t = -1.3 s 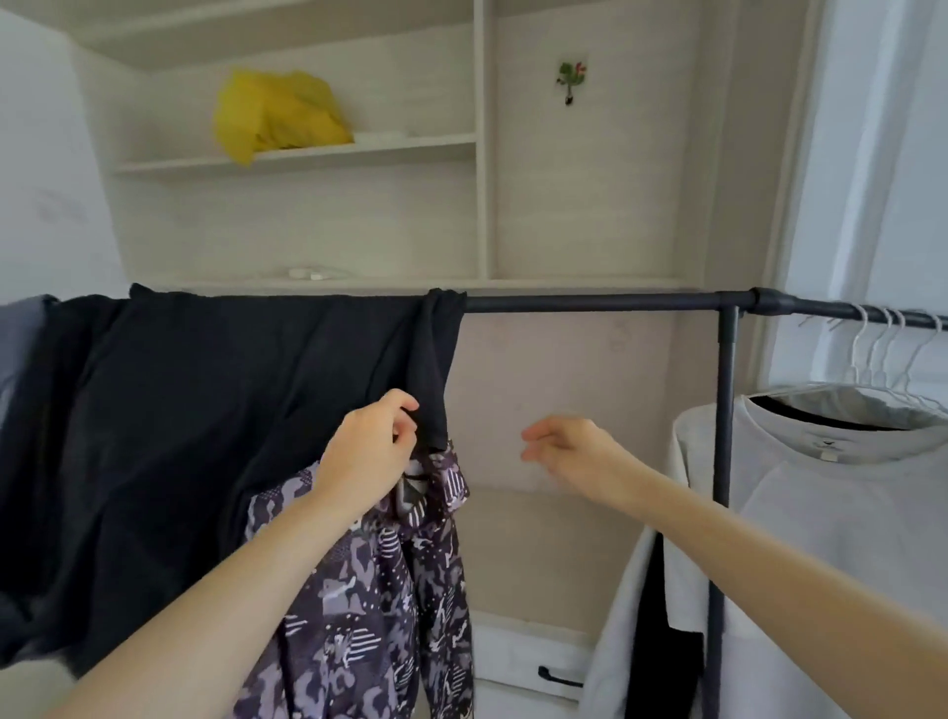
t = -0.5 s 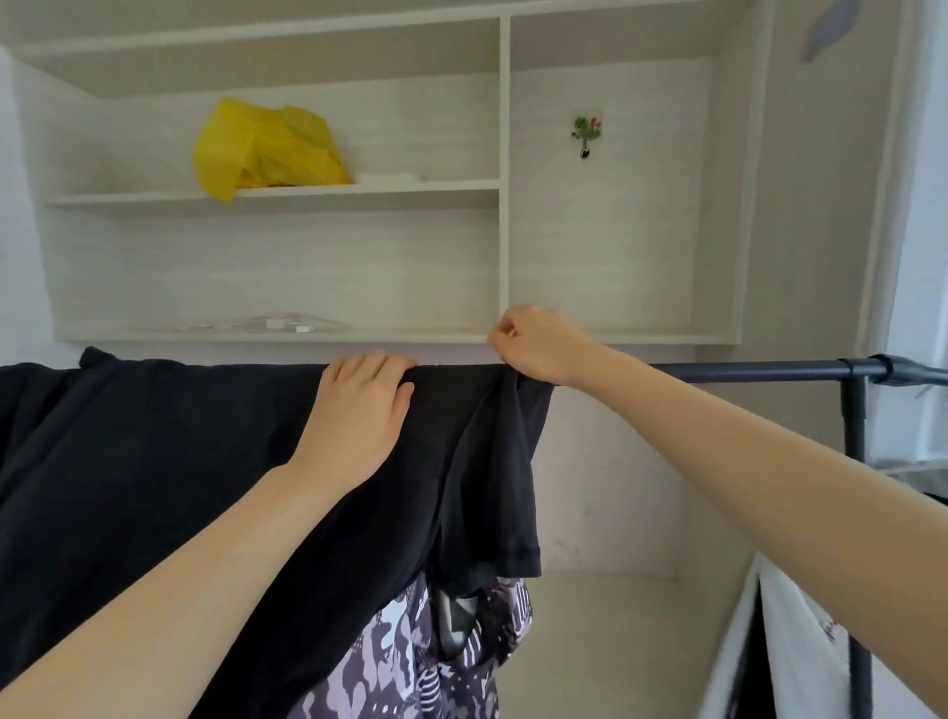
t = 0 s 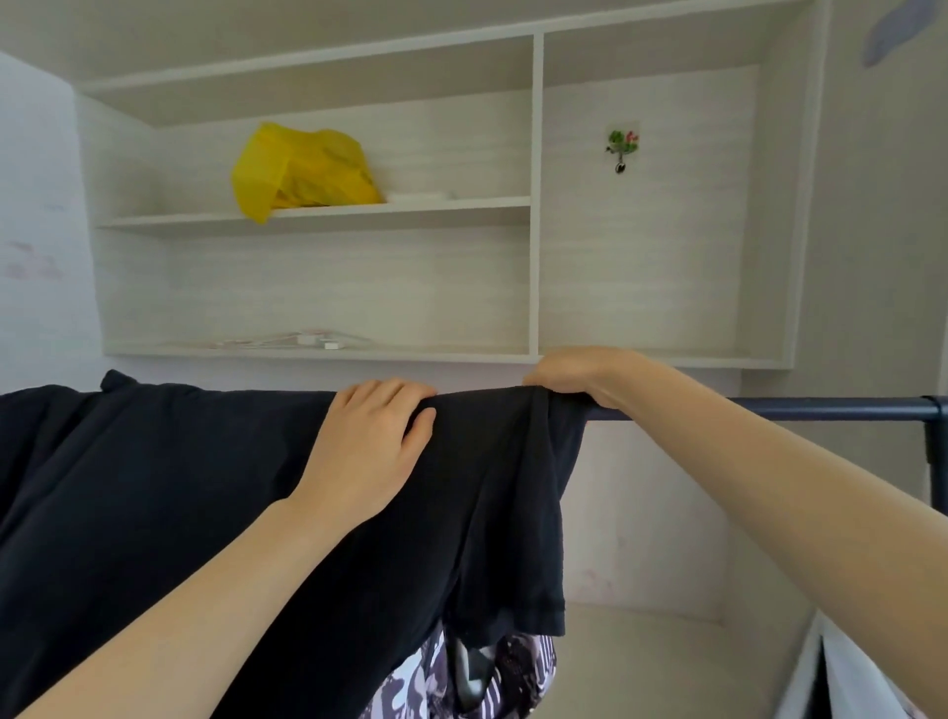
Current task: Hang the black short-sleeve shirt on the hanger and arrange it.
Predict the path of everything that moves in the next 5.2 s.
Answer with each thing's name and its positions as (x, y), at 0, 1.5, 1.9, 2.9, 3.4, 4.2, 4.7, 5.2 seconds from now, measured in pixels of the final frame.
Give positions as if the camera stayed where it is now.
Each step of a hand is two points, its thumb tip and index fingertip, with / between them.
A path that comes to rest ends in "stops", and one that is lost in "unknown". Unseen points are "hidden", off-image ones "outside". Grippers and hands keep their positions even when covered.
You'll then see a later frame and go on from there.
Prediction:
black T-shirt with blue hanger: (296, 549) (386, 603) outside outside outside outside outside outside
left hand: (430, 410)/(433, 397) (363, 292)/(359, 291) (372, 369)/(364, 357) (855, 698)/(812, 642) outside (843, 514)/(835, 514) (836, 480)/(831, 470) (824, 525)/(813, 492)
right hand: (537, 395)/(541, 407) (611, 382)/(611, 394) (635, 452)/(633, 480) outside outside outside outside outside

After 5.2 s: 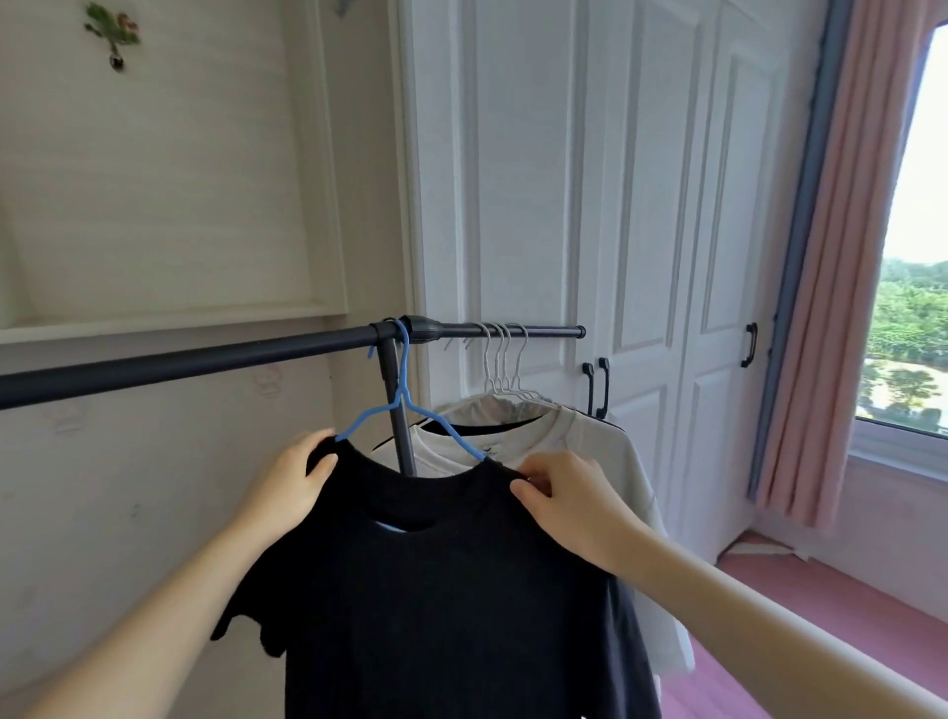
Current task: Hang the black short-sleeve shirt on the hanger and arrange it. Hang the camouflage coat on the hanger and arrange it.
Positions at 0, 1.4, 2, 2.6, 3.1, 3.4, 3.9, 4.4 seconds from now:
black T-shirt with blue hanger: (437, 608) outside stops
left hand: (332, 455)/(330, 426) outside outside outside outside outside outside outside
right hand: (517, 479)/(518, 499) outside outside outside outside outside (122, 617)/(139, 533) outside

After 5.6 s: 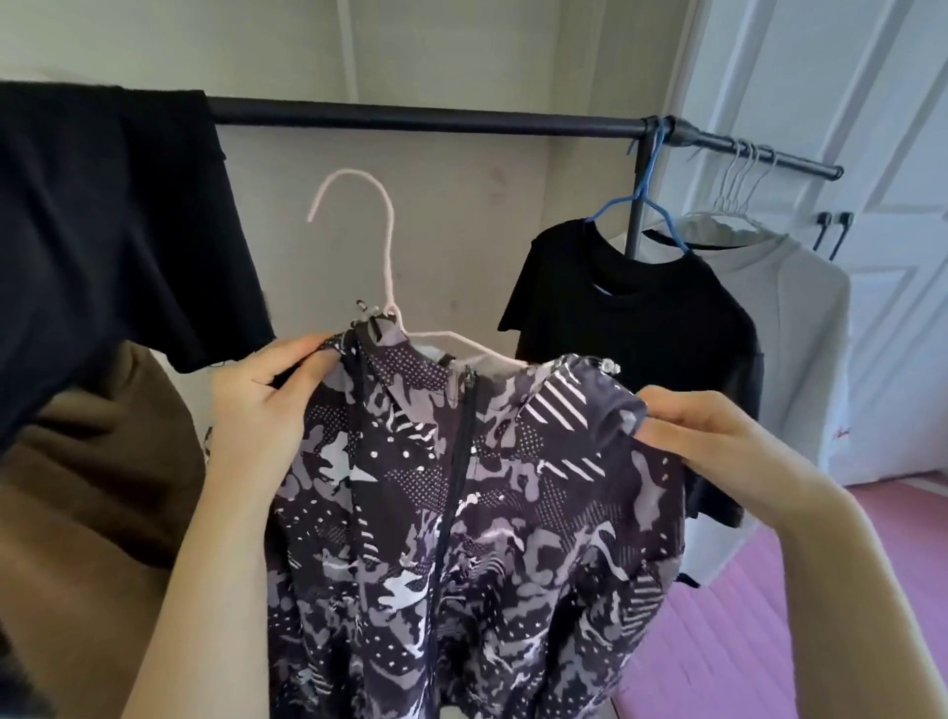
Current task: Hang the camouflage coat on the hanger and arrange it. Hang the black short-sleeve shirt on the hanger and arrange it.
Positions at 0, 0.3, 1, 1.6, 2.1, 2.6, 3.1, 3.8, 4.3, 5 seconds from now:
camouflage coat with pale hanger: (459, 549) (466, 544) (501, 521) (518, 456) (548, 377) (573, 342) (581, 362) (473, 331) stops
black T-shirt with pale pink hanger: (104, 237) (104, 237) (104, 237) (104, 237) (104, 237) (104, 237) (104, 237) (104, 237) outside outside
left hand: (334, 349)/(345, 326) (404, 352)/(412, 325) (440, 346)/(435, 329) (446, 292)/(451, 281) (507, 207)/(512, 201) (544, 196)/(543, 189) (554, 220)/(557, 209) (411, 212)/(418, 200) (42, 120)/(50, 74) outside/(16, 68)
right hand: (618, 423)/(600, 434) (562, 392)/(583, 423) (608, 344)/(630, 384) (634, 322)/(640, 293) (646, 256)/(653, 240) (656, 237)/(659, 230) (662, 251)/(658, 244) (469, 221)/(454, 210) (182, 85)/(164, 84) (146, 113)/(165, 138)

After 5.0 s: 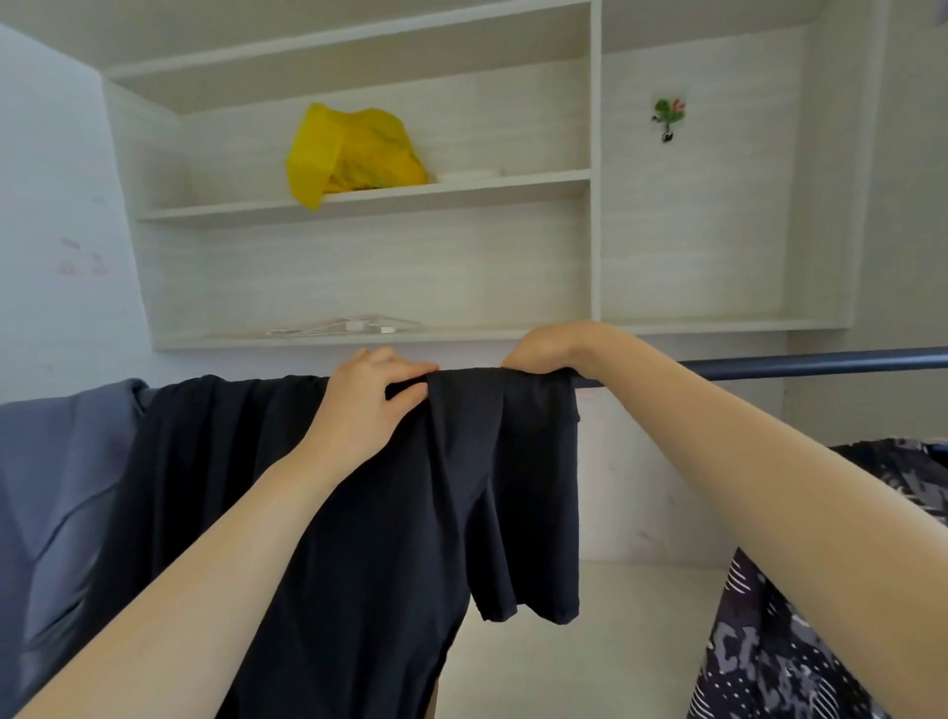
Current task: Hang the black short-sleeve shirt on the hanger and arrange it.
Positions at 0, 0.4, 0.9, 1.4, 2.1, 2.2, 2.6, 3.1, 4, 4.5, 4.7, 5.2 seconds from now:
black T-shirt with pale pink hanger: (333, 541) (349, 538) (345, 538) (343, 546) (432, 549) (448, 555) (508, 600) outside outside outside outside (921, 685)
left hand: (425, 381)/(437, 361) (425, 378)/(431, 348) (441, 365)/(459, 361) (439, 404)/(470, 382) (366, 293)/(343, 242) (384, 285)/(373, 247) (498, 306)/(497, 308) (771, 484)/(752, 463) (926, 660)/outside (856, 581)/(863, 575) (839, 517)/(853, 515) (811, 448)/(811, 445)
right hand: (510, 380)/(516, 398) (519, 312)/(520, 338) (461, 271)/(493, 328) (516, 377)/(495, 399) (599, 385)/(582, 404) (629, 411)/(605, 423) (787, 489)/(762, 497) outside outside outside outside outside

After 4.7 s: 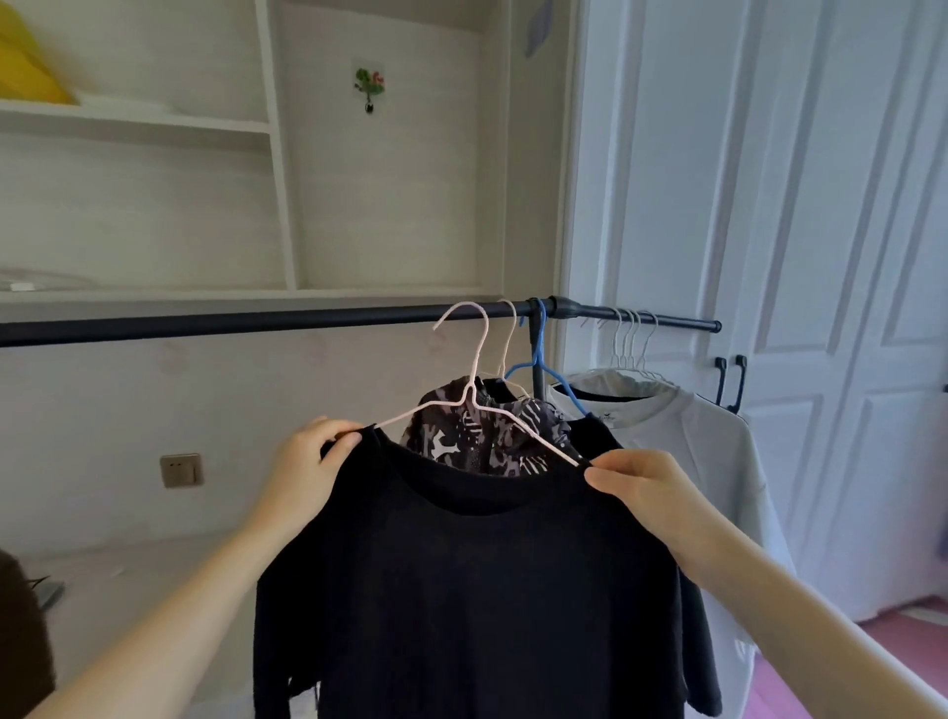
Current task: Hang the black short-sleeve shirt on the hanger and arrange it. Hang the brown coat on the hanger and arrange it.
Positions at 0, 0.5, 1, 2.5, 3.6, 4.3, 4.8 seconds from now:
black T-shirt with pale pink hanger: (481, 608) (497, 544) (490, 553) (480, 546) stops
brown zip coat with pink hanger: (22, 637) (22, 637) (22, 637) (22, 637) outside outside outside
left hand: (355, 435)/(368, 432) (390, 386)/(396, 383) (400, 392)/(407, 391) (150, 654)/(169, 616) outside outside outside
right hand: (586, 477)/(575, 486) (564, 425)/(555, 440) (546, 432)/(536, 446) (323, 640)/(305, 627) outside outside outside/(12, 517)

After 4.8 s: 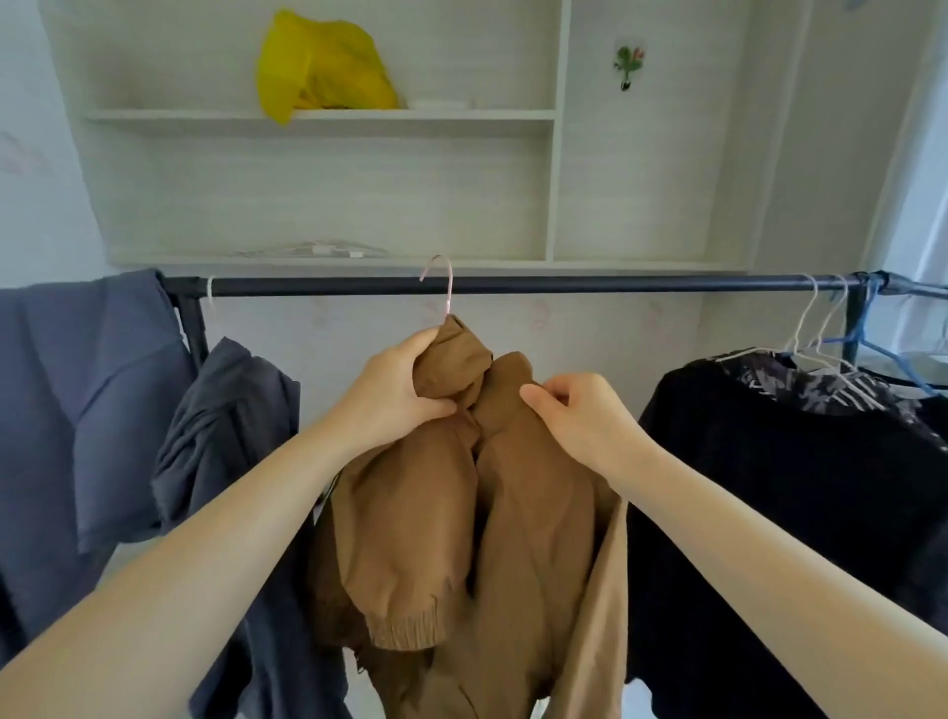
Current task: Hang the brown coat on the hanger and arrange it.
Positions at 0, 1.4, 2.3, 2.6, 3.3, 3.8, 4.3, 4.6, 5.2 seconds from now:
brown zip coat with pink hanger: (474, 541) (805, 718) (794, 681) (807, 680) (787, 669) (852, 668) (835, 571) (798, 485) (753, 471)
left hand: (461, 403)/(448, 321) (612, 343)/(615, 342) (705, 442)/(705, 446) (701, 426)/(697, 446) (712, 431)/(702, 447) (784, 446)/(749, 456) (740, 408)/(727, 421) (730, 352)/(719, 363) (703, 351)/(693, 349)
right hand: (524, 380)/(536, 412) (906, 569)/(902, 590) outside outside outside outside outside (927, 387)/(913, 400) (850, 388)/(842, 395)

